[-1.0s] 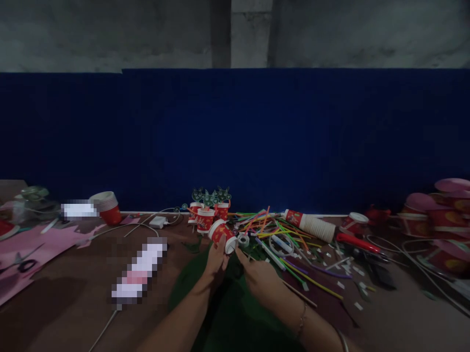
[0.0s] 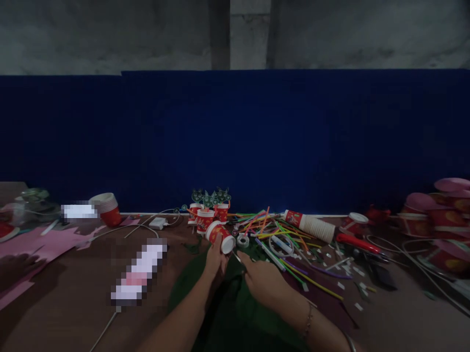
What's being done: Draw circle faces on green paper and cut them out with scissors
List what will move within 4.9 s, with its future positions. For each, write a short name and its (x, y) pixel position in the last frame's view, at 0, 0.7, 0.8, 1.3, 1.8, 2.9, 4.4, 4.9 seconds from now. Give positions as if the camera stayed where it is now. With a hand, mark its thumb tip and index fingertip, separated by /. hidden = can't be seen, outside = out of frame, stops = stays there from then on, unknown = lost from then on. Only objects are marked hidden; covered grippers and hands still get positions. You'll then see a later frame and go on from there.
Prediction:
red paper cup: (224, 239) (223, 239) (226, 240) (237, 246) (240, 249) (245, 256) (210, 223) (239, 238)
black-handled scissors: (242, 262) (250, 301) stops
thin wooden stick: hidden hidden hidden (295, 240) (275, 253) (274, 259) hidden hidden
right hand: (248, 275)/(238, 253) (270, 268)/(262, 254) (269, 257)/(261, 240) (275, 227)/(268, 230) (252, 244)/(256, 254) (253, 246)/(257, 253) (287, 258)/(286, 263) (244, 253)/(251, 218)

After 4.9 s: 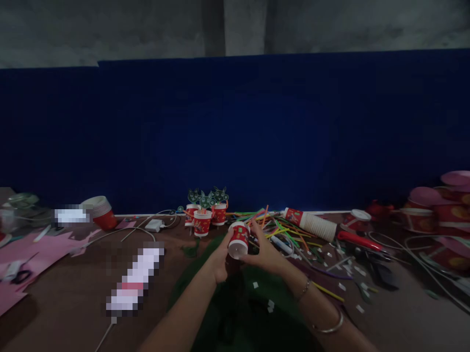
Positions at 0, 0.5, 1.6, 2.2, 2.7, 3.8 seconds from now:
red paper cup: (238, 240) (246, 245) (248, 250) (248, 250) (227, 235) (228, 248)
black-handled scissors: (251, 307) (251, 307) (251, 307) (251, 307) (251, 307) (262, 245)
left hand: (233, 228)/(246, 242) (245, 255)/(237, 226) (244, 259)/(239, 227) (245, 259)/(239, 226) (230, 247)/(226, 216) outside/(289, 327)
right hand: (243, 258)/(250, 220) (250, 258)/(251, 227) (253, 263)/(247, 229) (254, 261)/(249, 228) (253, 276)/(251, 260) (278, 249)/(273, 243)

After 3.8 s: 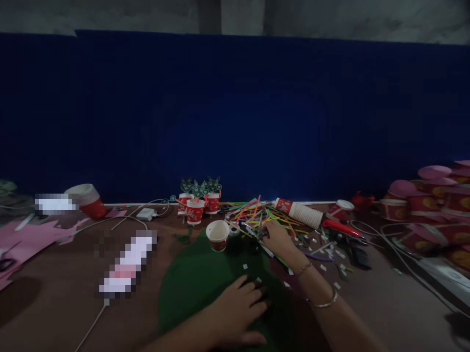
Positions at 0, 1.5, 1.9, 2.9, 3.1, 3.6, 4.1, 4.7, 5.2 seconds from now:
black-handled scissors: (253, 233) (253, 237) (255, 239) hidden hidden hidden (260, 246) stops
small tape roll: (234, 230) (234, 230) (234, 230) (238, 226) (237, 226) (236, 249) (219, 267) stops
left hand: (266, 348)/(274, 304) (254, 335)/(255, 294) (210, 318)/(238, 305) (250, 327)/(256, 287) (251, 319)/(254, 289) (220, 269)/(229, 258) (203, 259)/(204, 249) (214, 262)/(220, 259) (223, 268)/(227, 261)
right hand: (267, 236)/(263, 231) (254, 245)/(254, 237) (255, 244)/(251, 239) (241, 230)/(244, 223) (239, 229)/(244, 222) (242, 251)/(240, 249) (227, 278)/(221, 252) (261, 223)/(256, 229) (282, 236)/(285, 235)

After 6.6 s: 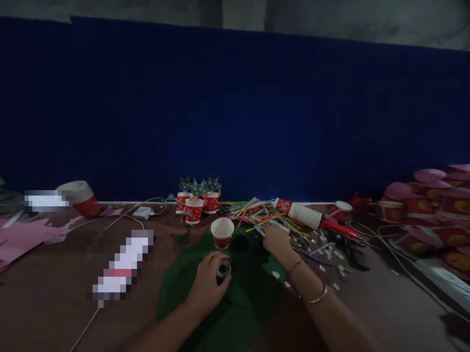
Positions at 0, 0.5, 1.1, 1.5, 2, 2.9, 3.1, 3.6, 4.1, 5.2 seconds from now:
small tape roll: (224, 269) (224, 269) (224, 270) (227, 275) (227, 275) (227, 277) (227, 276) (231, 282) (234, 288) (234, 290)
white marker with purple end: (261, 233) (268, 213) (267, 215) (267, 216) (266, 218) (252, 261) (245, 273) (250, 268) (251, 269) (252, 276)
left hand: (224, 276)/(229, 260) (224, 276)/(229, 260) (225, 278)/(230, 261) (228, 283)/(234, 267) (226, 284)/(231, 262) (230, 302)/(233, 294) (235, 304)/(235, 296) (238, 310)/(238, 297) (242, 317)/(242, 306) (239, 322)/(242, 300)
right hand: (268, 237)/(264, 233) (265, 213)/(261, 216) unknown

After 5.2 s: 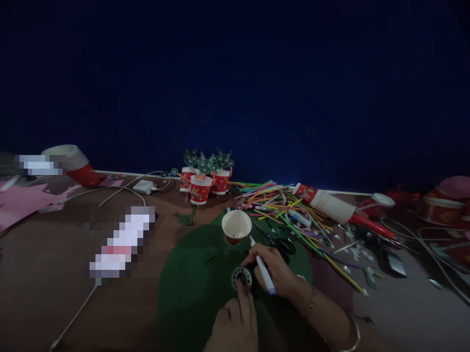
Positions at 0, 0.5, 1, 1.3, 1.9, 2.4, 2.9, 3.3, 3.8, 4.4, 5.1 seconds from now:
white marker with purple end: (264, 269) (263, 267) (264, 266) (286, 250) (251, 252) (231, 252) (226, 255) (226, 252) (234, 249) (253, 248) (274, 280)
left hand: (245, 314)/(249, 290) (247, 313)/(248, 290) (245, 312)/(247, 291) (251, 312)/(247, 290) (251, 311)/(248, 291) (251, 314)/(249, 292) (251, 313)/(248, 292) (252, 312)/(248, 293) (250, 315)/(248, 291) (251, 314)/(248, 290) (245, 303)/(248, 283)
right hand: (260, 270)/(249, 266) (259, 269)/(249, 266) (257, 265)/(251, 261) (270, 240)/(263, 242) (239, 254)/(242, 255) (224, 252)/(230, 263) (218, 256)/(227, 265) (219, 253)/(229, 262) (227, 246)/(234, 257) (245, 246)/(249, 257) (263, 275)/(262, 283)

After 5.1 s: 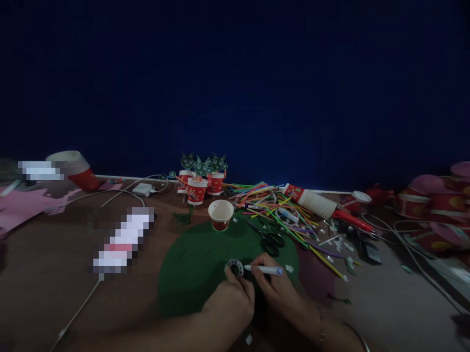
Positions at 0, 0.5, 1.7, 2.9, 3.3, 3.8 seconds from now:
white marker with purple end: (264, 270) (266, 287) (247, 263) (227, 332) (217, 309) (217, 307)
left hand: (239, 293)/(242, 276) (235, 295)/(242, 274) (234, 269)/(226, 275) (244, 275)/(229, 275) stops
right hand: (254, 265)/(254, 273) (256, 282)/(253, 284) (244, 282)/(237, 258) (232, 347)/(222, 332) (222, 322)/(215, 309) (223, 320)/(216, 307)

